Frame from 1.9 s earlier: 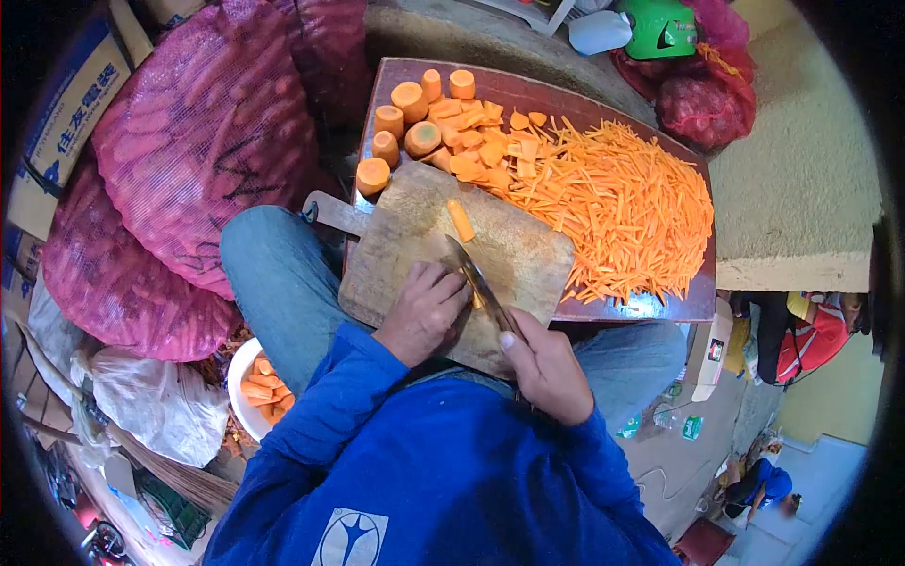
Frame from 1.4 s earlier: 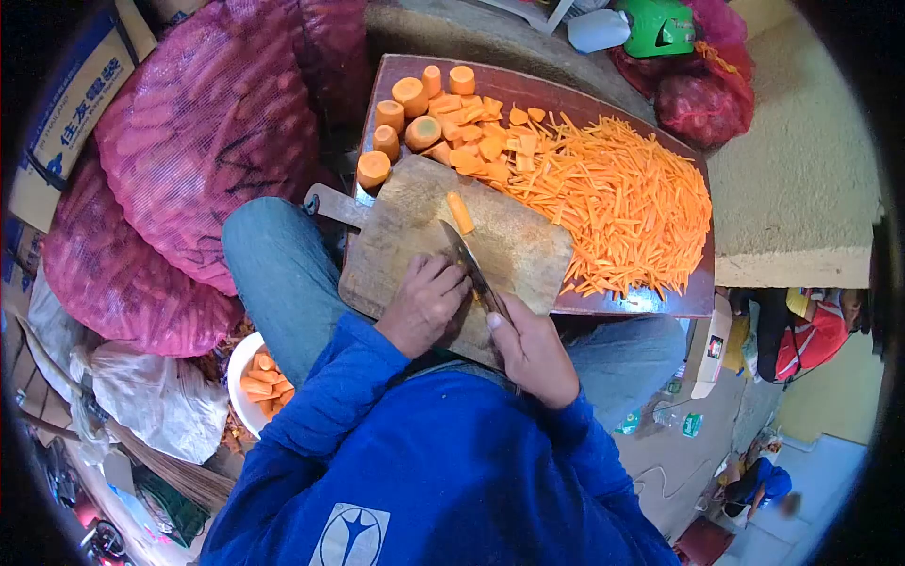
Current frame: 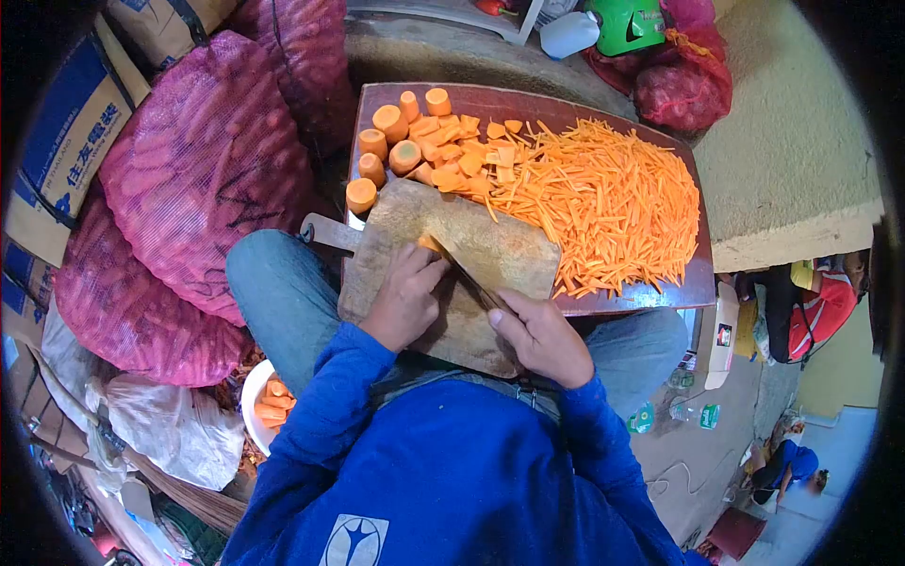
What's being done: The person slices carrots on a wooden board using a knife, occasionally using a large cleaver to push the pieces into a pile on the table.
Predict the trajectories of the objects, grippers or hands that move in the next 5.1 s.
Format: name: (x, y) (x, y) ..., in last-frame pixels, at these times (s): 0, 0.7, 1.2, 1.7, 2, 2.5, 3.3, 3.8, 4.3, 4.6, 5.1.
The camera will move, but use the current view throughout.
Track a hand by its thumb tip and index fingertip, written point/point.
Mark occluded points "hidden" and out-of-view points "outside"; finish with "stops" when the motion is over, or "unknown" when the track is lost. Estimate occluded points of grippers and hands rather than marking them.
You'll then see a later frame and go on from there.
steel cleaver with striped blade: (470, 280) (459, 288) (449, 278) (430, 257) (431, 263) (437, 249) (576, 221) (540, 248) (568, 263) (546, 249) (542, 262)
left hand: (438, 285)/(445, 266) (430, 289)/(435, 265) (426, 289)/(428, 270) (427, 287)/(429, 272) (426, 283)/(428, 270) (426, 281)/(423, 275) (419, 265)/(417, 253) (437, 260)/(434, 245) (555, 230)/(566, 188) (526, 155)/(531, 136) (482, 167)/(488, 145)
right hand: (492, 314)/(488, 298) (488, 336)/(484, 309) (472, 313)/(470, 293) (457, 297)/(456, 277) (456, 302)/(455, 284) (463, 298)/(461, 281) (595, 252)/(583, 264) (555, 285)/(552, 280) (555, 301)/(576, 293) (549, 309)/(565, 296) (538, 314)/(553, 298)

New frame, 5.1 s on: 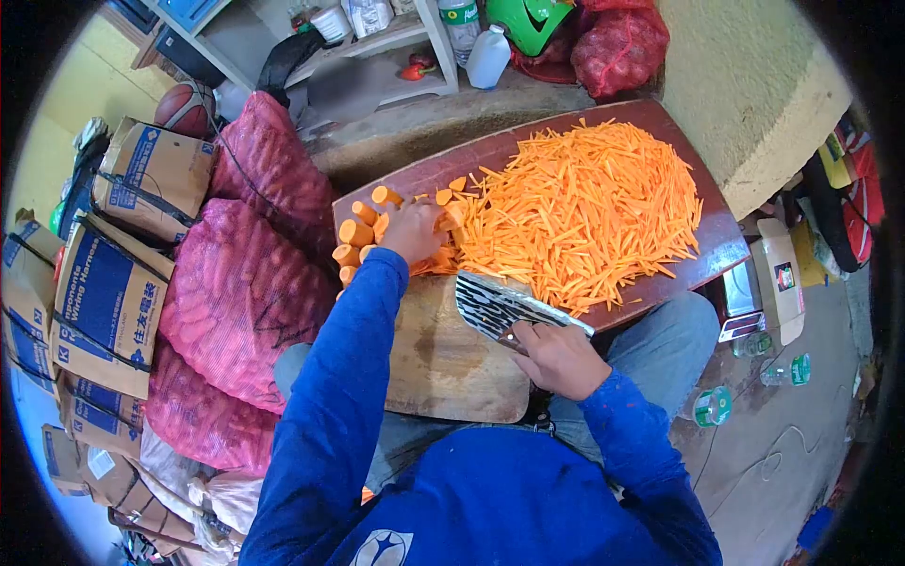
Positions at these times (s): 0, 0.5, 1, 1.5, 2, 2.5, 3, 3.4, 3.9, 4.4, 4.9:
steel cleaver with striped blade: (503, 308) (505, 308) (503, 309) (498, 307) (496, 308) (464, 344) (459, 346) (465, 333) (460, 335) (456, 335) (459, 326)
stack of carrot slices: hidden (447, 220) (424, 238) (435, 234) (432, 329) (428, 328) (427, 329) (429, 330) (429, 323) (423, 320) (432, 328)
left hand: (441, 237)/(440, 215) (447, 231)/(442, 204) (431, 250)/(429, 224) (432, 242)/(435, 224) (425, 324)/(417, 307) (432, 347)/(419, 326) (378, 313)/(374, 302) (434, 352)/(418, 312) (430, 337)/(421, 311) (421, 327)/(407, 301) (429, 342)/(423, 314)
right hand: (516, 358)/(526, 339) (514, 357)/(527, 340) (515, 359)/(526, 340) (511, 360)/(519, 336) (514, 358)/(516, 334) (493, 382)/(490, 351) (487, 387)/(488, 356) (492, 366)/(488, 340) (486, 371)/(486, 345) (483, 373)/(483, 347) (483, 359)/(483, 340)

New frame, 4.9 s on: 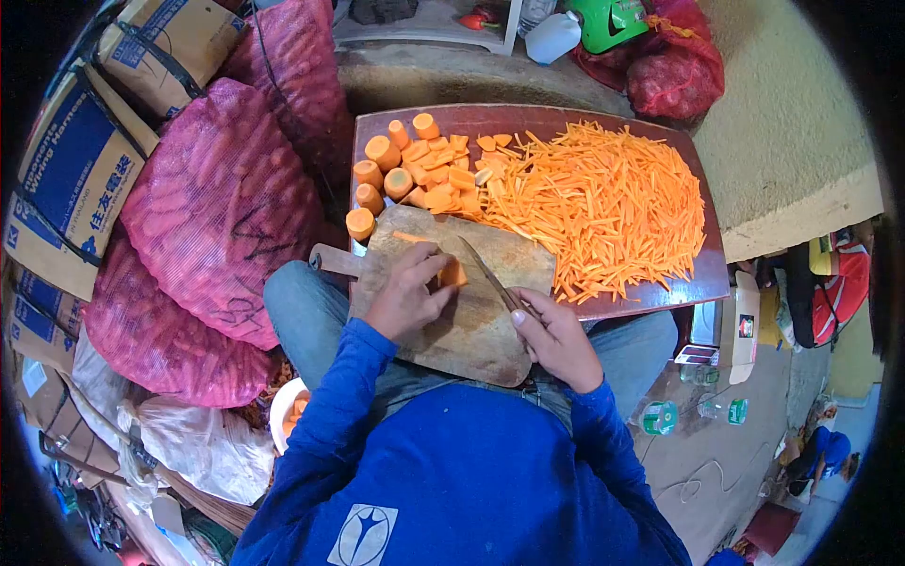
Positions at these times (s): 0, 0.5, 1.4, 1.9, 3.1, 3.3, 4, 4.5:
steel cleaver with striped blade: (491, 277) (494, 290) (471, 276) (469, 279) (465, 281) stops
stack of carrot slices: (451, 273) (471, 281) (466, 273) (469, 278) (473, 282) (471, 280) stops
left hand: (445, 287)/(449, 256) (458, 293)/(459, 277) (460, 303)/(467, 276) (458, 307)/(462, 283) (453, 305)/(455, 283) (452, 303)/(456, 279) (451, 307)/(453, 288) (447, 306)/(448, 290)
right hand: (512, 316)/(509, 297) (519, 328)/(511, 304) (492, 324)/(490, 292) (492, 325)/(489, 295) (487, 326)/(485, 298) (482, 319)/(479, 292) (480, 327)/(479, 301) (483, 327)/(482, 298)

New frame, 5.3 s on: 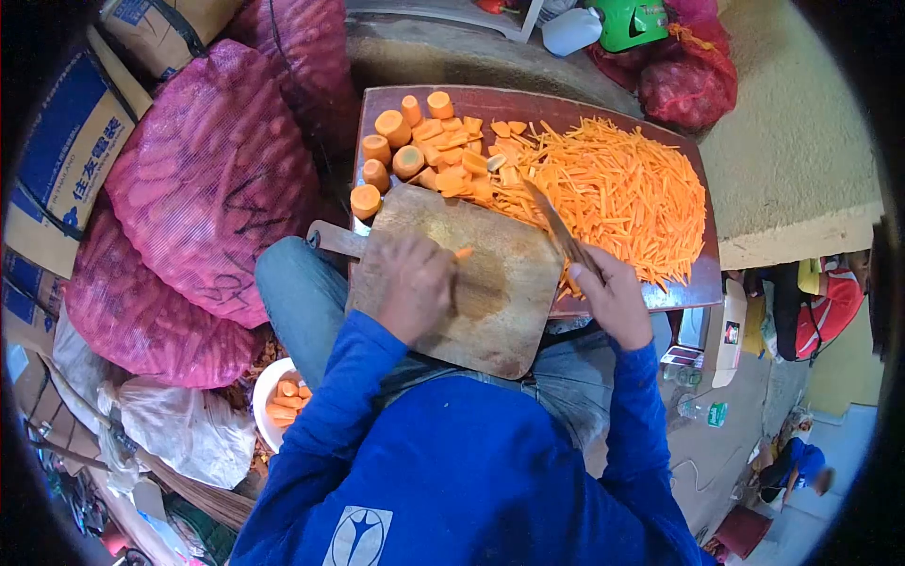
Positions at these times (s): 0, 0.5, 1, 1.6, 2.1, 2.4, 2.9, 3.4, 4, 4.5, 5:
steel cleaver with striped blade: (554, 224) (488, 275) (481, 284) (469, 277) (479, 291) (556, 232) (538, 254) (540, 255) (506, 287) (494, 267) (496, 282)
left hand: (440, 272)/(446, 254) (459, 300)/(466, 282) (449, 286)/(457, 265) (452, 280)/(454, 265) (439, 262)/(437, 259) (449, 234)/(448, 224) (472, 161)/(480, 158) (488, 287)/(494, 261) (472, 294)/(485, 271) stops
right hand: (572, 269)/(574, 256) (509, 318)/(506, 300) (500, 329)/(498, 296) (484, 322)/(485, 296) (504, 331)/(498, 308) (568, 273)/(568, 252) (551, 294)/(549, 274) (550, 294)/(548, 275) (524, 341)/(525, 311) (513, 319)/(515, 293) (506, 327)/(511, 302)

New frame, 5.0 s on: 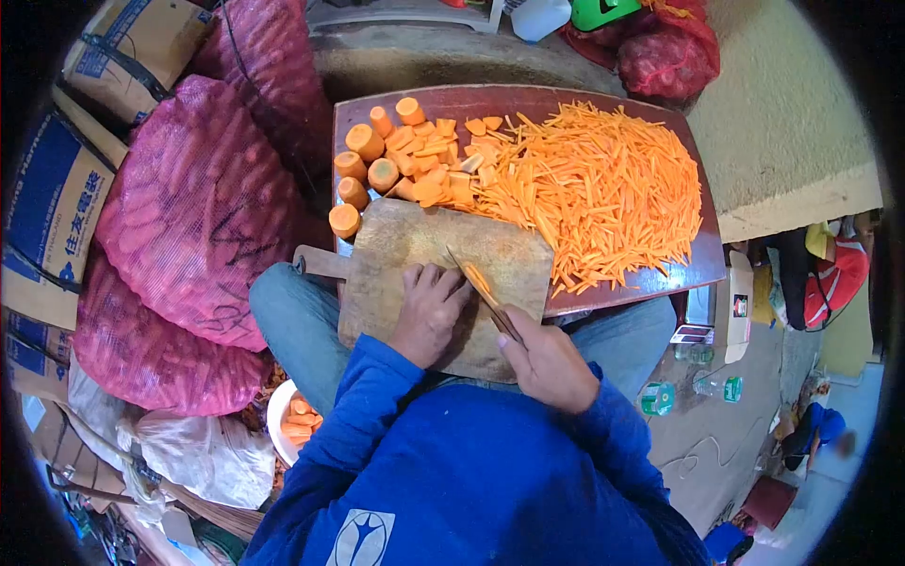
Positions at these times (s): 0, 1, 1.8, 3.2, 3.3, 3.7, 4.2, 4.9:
steel cleaver with striped blade: (481, 290) (472, 289) (455, 280) (564, 255) (561, 257) (551, 257) (500, 303) (499, 305)
left hand: (464, 305)/(469, 285) (457, 308)/(463, 285) (453, 314)/(458, 291) (544, 244)/(549, 201) (551, 208)/(548, 166) (524, 214)/(524, 178) (430, 184)/(444, 170) (436, 188)/(448, 175)
right hand: (495, 336)/(500, 308) (491, 334)/(492, 309) (481, 332)/(483, 304) (564, 305)/(569, 267) (570, 303)/(573, 268) (563, 306)/(570, 275) (515, 358)/(520, 321) (506, 361)/(511, 323)

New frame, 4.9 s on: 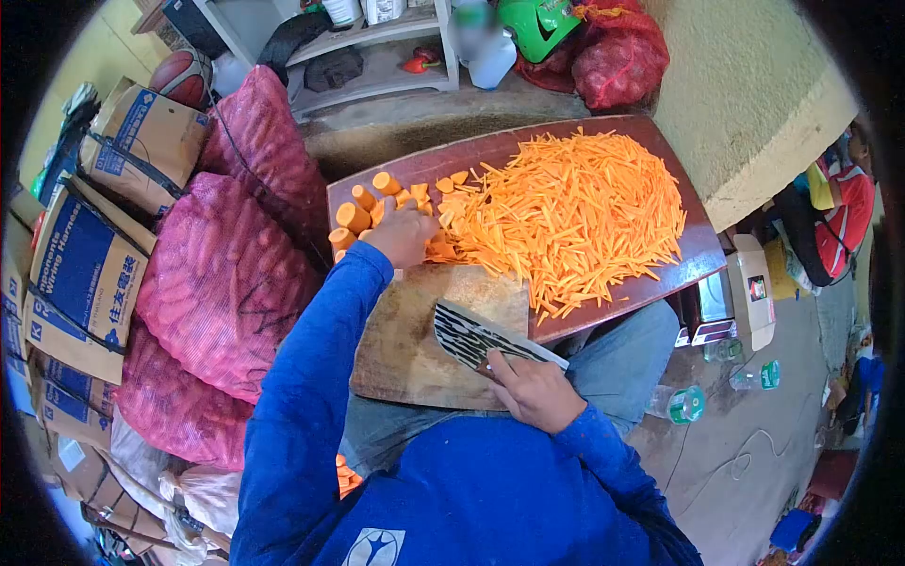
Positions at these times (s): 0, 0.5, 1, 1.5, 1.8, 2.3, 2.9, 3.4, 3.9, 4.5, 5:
steel cleaver with striped blade: (481, 340) (480, 337) (487, 329) (470, 330) (471, 323) (468, 336) (473, 353) (486, 338) (482, 331) (459, 340) (439, 325)
stack of carrot slices: (428, 224) (410, 219) (441, 317) (447, 320) (448, 326) (446, 329) (440, 332) (443, 325) stops
left hand: (417, 247)/(426, 234) (411, 221)/(407, 210) (430, 327)/(425, 300) (444, 338)/(436, 309) (454, 344)/(441, 310) (454, 344)/(437, 312) (447, 347)/(433, 316) (442, 353)/(439, 334) (436, 341)/(429, 318) (440, 352)/(447, 328) (439, 350)/(443, 328)
right hand: (495, 389)/(493, 354) (494, 389)/(493, 354) (511, 374)/(509, 346) (493, 367)/(490, 344) (497, 362)/(493, 342) (494, 373)/(488, 351) (500, 394)/(499, 371) (508, 382)/(509, 356) (506, 378)/(504, 354) (484, 384)/(480, 359) (467, 370)/(465, 343)

